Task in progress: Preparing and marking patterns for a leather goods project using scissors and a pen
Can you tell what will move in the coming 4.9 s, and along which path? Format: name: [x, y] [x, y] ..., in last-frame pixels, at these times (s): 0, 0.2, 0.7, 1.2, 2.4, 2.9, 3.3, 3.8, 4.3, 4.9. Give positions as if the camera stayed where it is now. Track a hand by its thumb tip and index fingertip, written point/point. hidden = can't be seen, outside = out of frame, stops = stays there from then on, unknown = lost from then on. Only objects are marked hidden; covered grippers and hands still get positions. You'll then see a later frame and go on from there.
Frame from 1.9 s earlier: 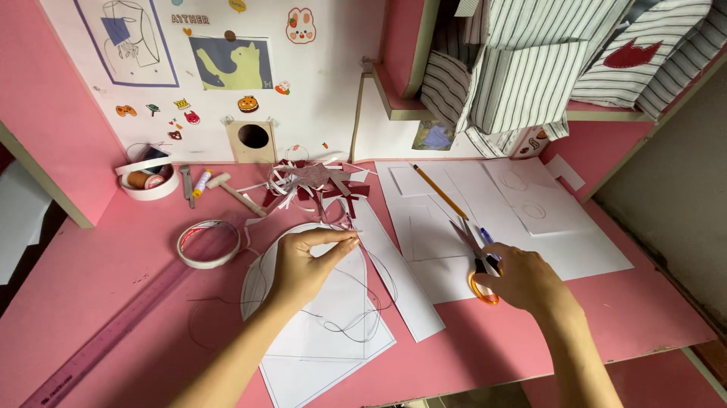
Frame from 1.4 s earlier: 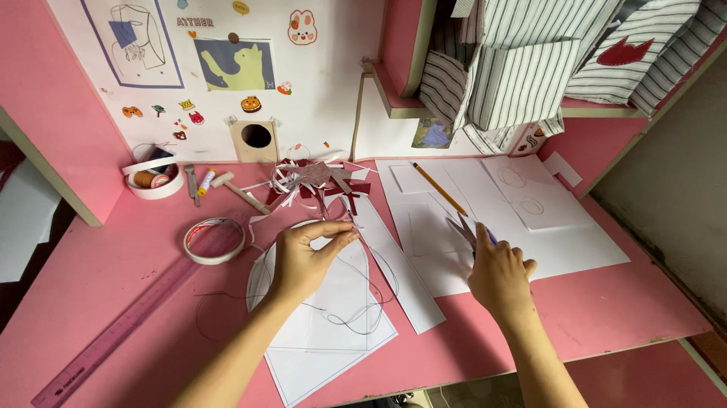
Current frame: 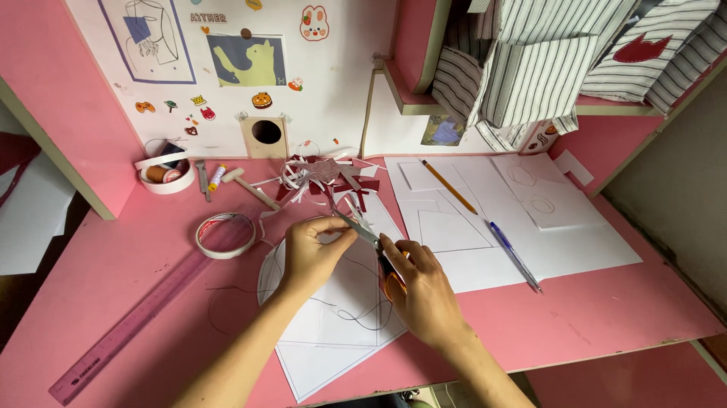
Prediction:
orange-handled scissors: [379, 252] [380, 252] [379, 253] [440, 236] [458, 251] [483, 255] stops
needle with dark thread: [350, 306] [350, 307] [354, 310] [354, 311] [262, 300] [263, 289] [272, 304] [369, 275] [433, 323] [548, 268]
left hand: [354, 231]/[356, 228] [353, 231]/[354, 226] [354, 231]/[358, 226] [362, 230]/[362, 221] [224, 260]/[225, 254] [209, 289]/[208, 283] [224, 286]/[248, 278] [344, 324]/[361, 283] [415, 289]/[420, 253] [552, 281]/[541, 315]
right hand: [386, 272]/[379, 236] [391, 275]/[382, 235] [389, 276]/[380, 236] [442, 263]/[443, 227] [449, 253]/[466, 295] [512, 318]/[511, 268] [425, 280]/[418, 254] [364, 247]/[346, 292] [432, 290]/[423, 298] [578, 254]/[562, 255]

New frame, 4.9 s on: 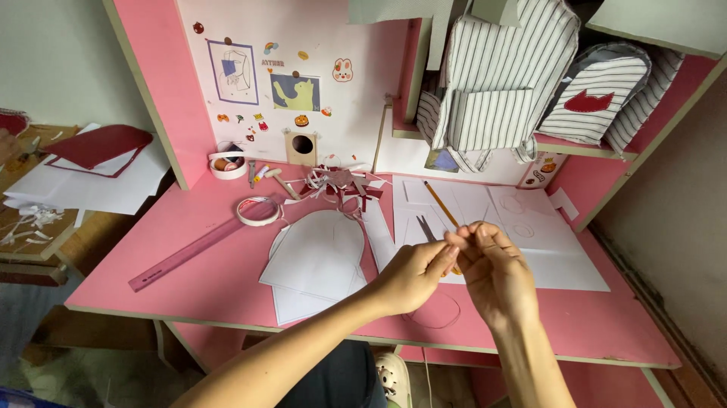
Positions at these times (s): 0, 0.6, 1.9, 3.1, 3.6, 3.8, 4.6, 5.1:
needle with dark thread: [457, 240] [419, 297] [441, 296] [467, 278] [468, 283] [467, 286] [502, 271] [529, 256]
long white paper strip: [381, 238] [381, 238] [381, 238] [269, 196] [263, 247] [265, 252] [267, 250] [276, 269]
left hand: [455, 247]/[448, 273] [183, 304]/[156, 326] [366, 233]/[353, 209] [254, 197]/[267, 189] [263, 250]/[276, 246] [271, 259]/[282, 253] [276, 269]/[291, 257] [277, 253]/[255, 226]
right hand: [481, 234]/[469, 233] [593, 243]/[588, 250] [438, 267]/[430, 260] [597, 76]/[583, 72] [426, 301]/[428, 307] [414, 294]/[411, 292] [530, 243]/[540, 238] [431, 243]/[431, 224]

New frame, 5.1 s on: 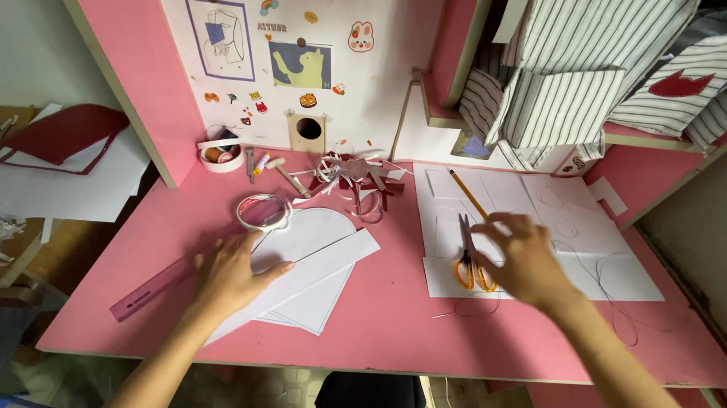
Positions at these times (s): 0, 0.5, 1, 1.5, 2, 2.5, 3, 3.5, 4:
long white paper strip: [290, 286] [311, 311] [331, 297] stops
arch-shaped paper pattern: [304, 263] [325, 282] [340, 274] stops
arch-shaped paper pattern: [282, 320] [325, 343] [331, 340] [333, 345] stops
white tape roll: [262, 212] [262, 212] [262, 212] [262, 212] [264, 208] [257, 207] [241, 187] [229, 186] [225, 193]
translucent pink ruler: [182, 270] [182, 270] [182, 270] [182, 270] [183, 256] [183, 245] [184, 236] [170, 248] [159, 257]
small white paper scrap: hidden [289, 244] [323, 238] [308, 227] [294, 217] [281, 208] [262, 210] [262, 210] [284, 215]
left hand: [293, 271]/[263, 235] [310, 296]/[283, 252] [303, 235]/[304, 242] [334, 232]/[309, 204] [304, 190]/[295, 186] [283, 191]/[276, 202] [248, 210]/[259, 185] [250, 210]/[256, 209] [283, 237]/[277, 219]
right hand: [475, 256]/[474, 232] [361, 322]/[366, 286] [353, 315]/[355, 287] stops

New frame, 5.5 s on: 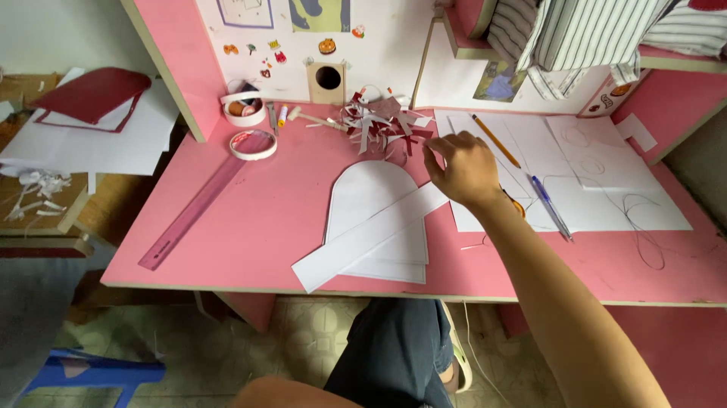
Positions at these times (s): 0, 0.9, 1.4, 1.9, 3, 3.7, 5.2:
long white paper strip: [375, 235] [357, 230] [368, 266] [374, 270] stops
right hand: [427, 156]/[425, 150] [419, 268]/[418, 220] [381, 300]/[379, 259] [377, 297]/[381, 261] [358, 298]/[378, 256] [361, 293]/[380, 255] [378, 300]/[380, 260]

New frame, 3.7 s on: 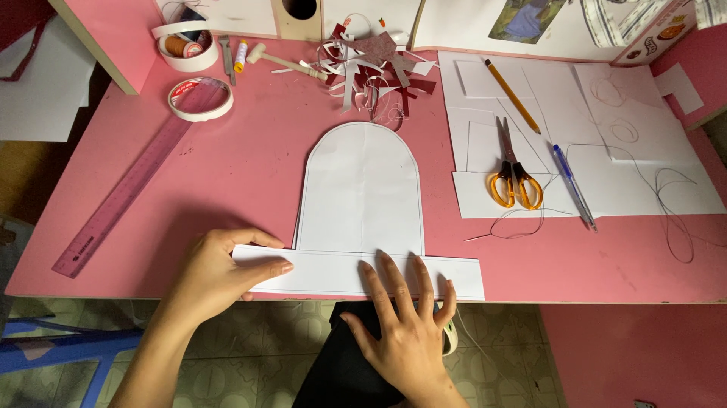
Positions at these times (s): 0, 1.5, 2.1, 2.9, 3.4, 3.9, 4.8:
blue ballpoint pen: [574, 186] [574, 186] [574, 186] [597, 200] [687, 253] [610, 246] [510, 270]
left hand: [289, 266]/[289, 254] [379, 317]/[369, 265] [392, 311]/[391, 270] [387, 316]/[391, 272] [391, 319]/[389, 272] [386, 315]/[389, 273] [373, 302]/[384, 293]
right hand: [341, 311]/[366, 265] [363, 312]/[366, 267] [502, 283]/[501, 261] [613, 225]/[604, 193] [645, 225]/[669, 240] [581, 223]/[583, 251] [487, 260]/[481, 254]

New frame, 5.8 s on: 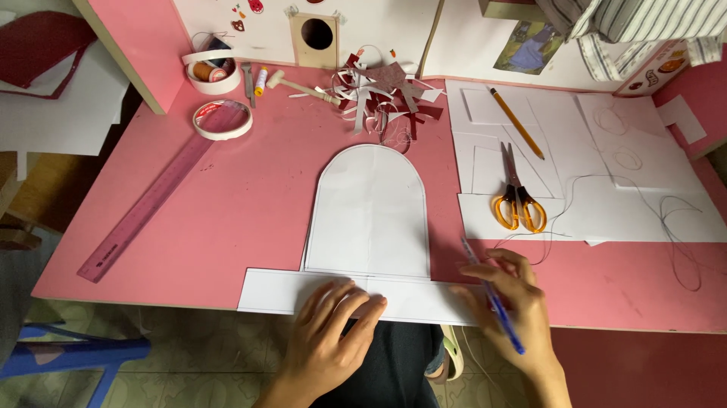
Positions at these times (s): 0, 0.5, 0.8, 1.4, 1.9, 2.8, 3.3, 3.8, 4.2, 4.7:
blue ballpoint pen: [494, 297] [500, 274] [466, 286] [470, 281] [456, 289] [495, 274] [490, 283] [488, 288] [489, 285] [489, 295]
left hand: [373, 309]/[382, 300] [373, 314]/[384, 299] [374, 315]/[382, 297] [375, 315]/[381, 298] [372, 314]/[382, 298] [395, 325]/[394, 284] [415, 323]/[396, 272] [413, 324]/[397, 271] [413, 321]/[398, 271] [404, 320]/[399, 269]
right hand: [458, 294]/[463, 274] [469, 237]/[448, 245] [436, 249]/[423, 265] [443, 245]/[421, 262] [427, 278]/[417, 261] [456, 239]/[453, 253] [449, 244]/[447, 267] [446, 248]/[443, 270] [448, 245]/[444, 265] [451, 251]/[443, 259]

